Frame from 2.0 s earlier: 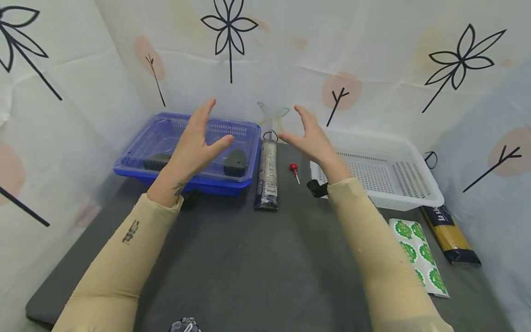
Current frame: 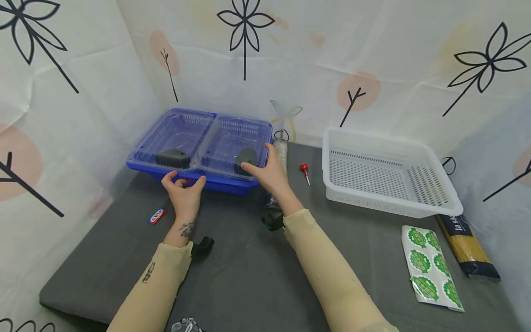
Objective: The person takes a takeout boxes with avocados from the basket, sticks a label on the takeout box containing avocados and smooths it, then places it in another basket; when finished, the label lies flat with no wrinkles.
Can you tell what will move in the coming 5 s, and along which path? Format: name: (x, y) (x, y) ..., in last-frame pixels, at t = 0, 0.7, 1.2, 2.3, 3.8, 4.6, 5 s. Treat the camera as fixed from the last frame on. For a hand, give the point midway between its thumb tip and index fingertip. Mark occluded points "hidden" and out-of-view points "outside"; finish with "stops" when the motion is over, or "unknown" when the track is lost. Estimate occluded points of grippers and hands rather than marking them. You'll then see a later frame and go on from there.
clear plastic takeout box with avocado: (233, 146) (233, 146) (233, 146) (234, 146) (239, 137) (282, 187) (297, 235)
right hand: (251, 152) (252, 150) (255, 151) (248, 156) (252, 158) (308, 225) (329, 278)

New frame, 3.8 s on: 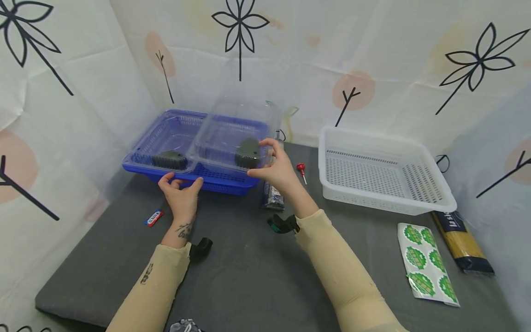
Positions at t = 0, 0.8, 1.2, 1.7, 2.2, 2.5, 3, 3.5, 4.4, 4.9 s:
clear plastic takeout box with avocado: (236, 137) (279, 186) (295, 234) (303, 257) stops
white sheet of green stickers: (427, 263) (427, 263) (427, 263) (427, 263) (427, 263) (427, 263) (427, 263) (425, 259) (430, 245) (350, 190)
round green label sticker: (421, 283) (421, 283) (421, 283) (421, 283) (421, 283) (421, 283) (421, 283) (421, 283) (422, 280) (337, 227)
left hand: (182, 175) (183, 175) (183, 174) (191, 179) (261, 242) (269, 254) (268, 254) (269, 254) (268, 254) (276, 226)
right hand: (249, 158) (305, 224) (327, 276) (329, 299) (328, 298) (326, 298) (375, 277) (433, 283) (443, 266) (355, 213)

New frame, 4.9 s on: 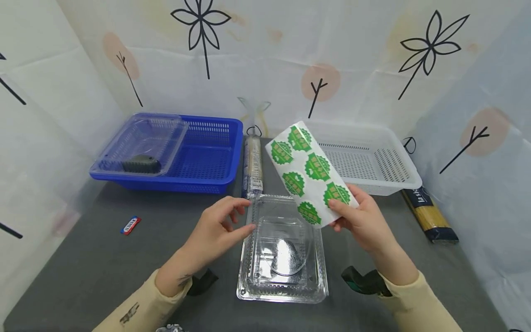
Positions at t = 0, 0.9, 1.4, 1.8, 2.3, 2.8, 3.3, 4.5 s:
white sheet of green stickers: (310, 173) (316, 178) (385, 227) (380, 239) stops
round green label sticker: (309, 213) (276, 217) (255, 199) (255, 200) (272, 202) (279, 218) (282, 232) (283, 236)
left hand: (250, 219) (262, 224) (243, 203) (242, 203) (259, 208) (265, 219) (268, 236) (275, 244)
right hand: (325, 198) (335, 204) (405, 241) unknown

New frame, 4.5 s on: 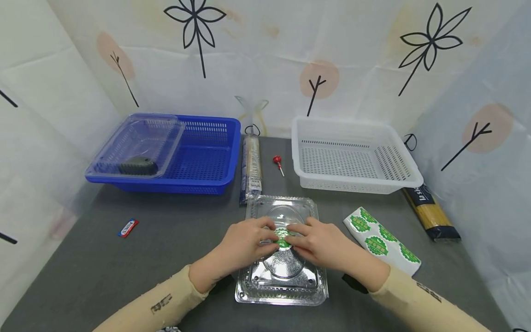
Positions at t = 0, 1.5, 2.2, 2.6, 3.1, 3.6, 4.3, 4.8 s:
clear plastic takeout box with avocado: (281, 248) (281, 248) (282, 250) (285, 250) (291, 248) (315, 228) (348, 154) (358, 142)
round green label sticker: (282, 238) (282, 237) (283, 238) (285, 239) (292, 236) (317, 215) (349, 140) (358, 127)
left hand: (274, 246) (244, 244) (252, 255) (254, 257) (259, 254) (279, 229) (314, 152) (333, 136)
right hand: (285, 246) (419, 178) (410, 174) stops

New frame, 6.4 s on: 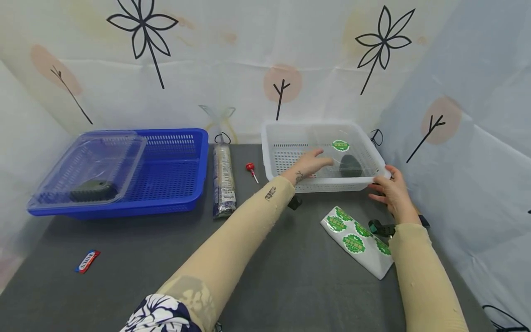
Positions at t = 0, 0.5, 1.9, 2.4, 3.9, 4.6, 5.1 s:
left hand: (324, 155) (323, 141) (104, 214) (63, 207) (59, 207) stops
right hand: (376, 170) (375, 170) (378, 170) (378, 170) (134, 150) (107, 158) (107, 160)

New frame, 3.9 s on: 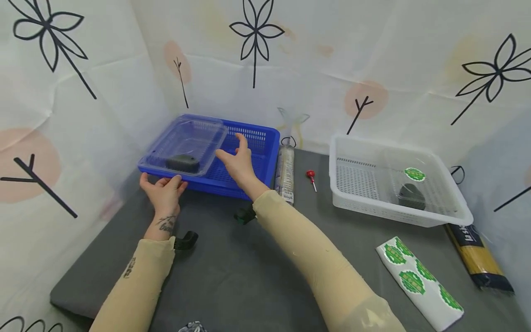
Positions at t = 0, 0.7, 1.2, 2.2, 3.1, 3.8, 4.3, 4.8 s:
clear plastic takeout box with avocado: (186, 146) (186, 146) (187, 145) (232, 140) (304, 210) (327, 257) (325, 257) (319, 254)
left hand: (157, 173) (157, 174) (157, 174) (158, 174) (158, 174) (158, 173) (169, 180) (265, 232)
right hand: (222, 140) (201, 143) (200, 144) (253, 140) (340, 221) (360, 272) (358, 273) (351, 270)

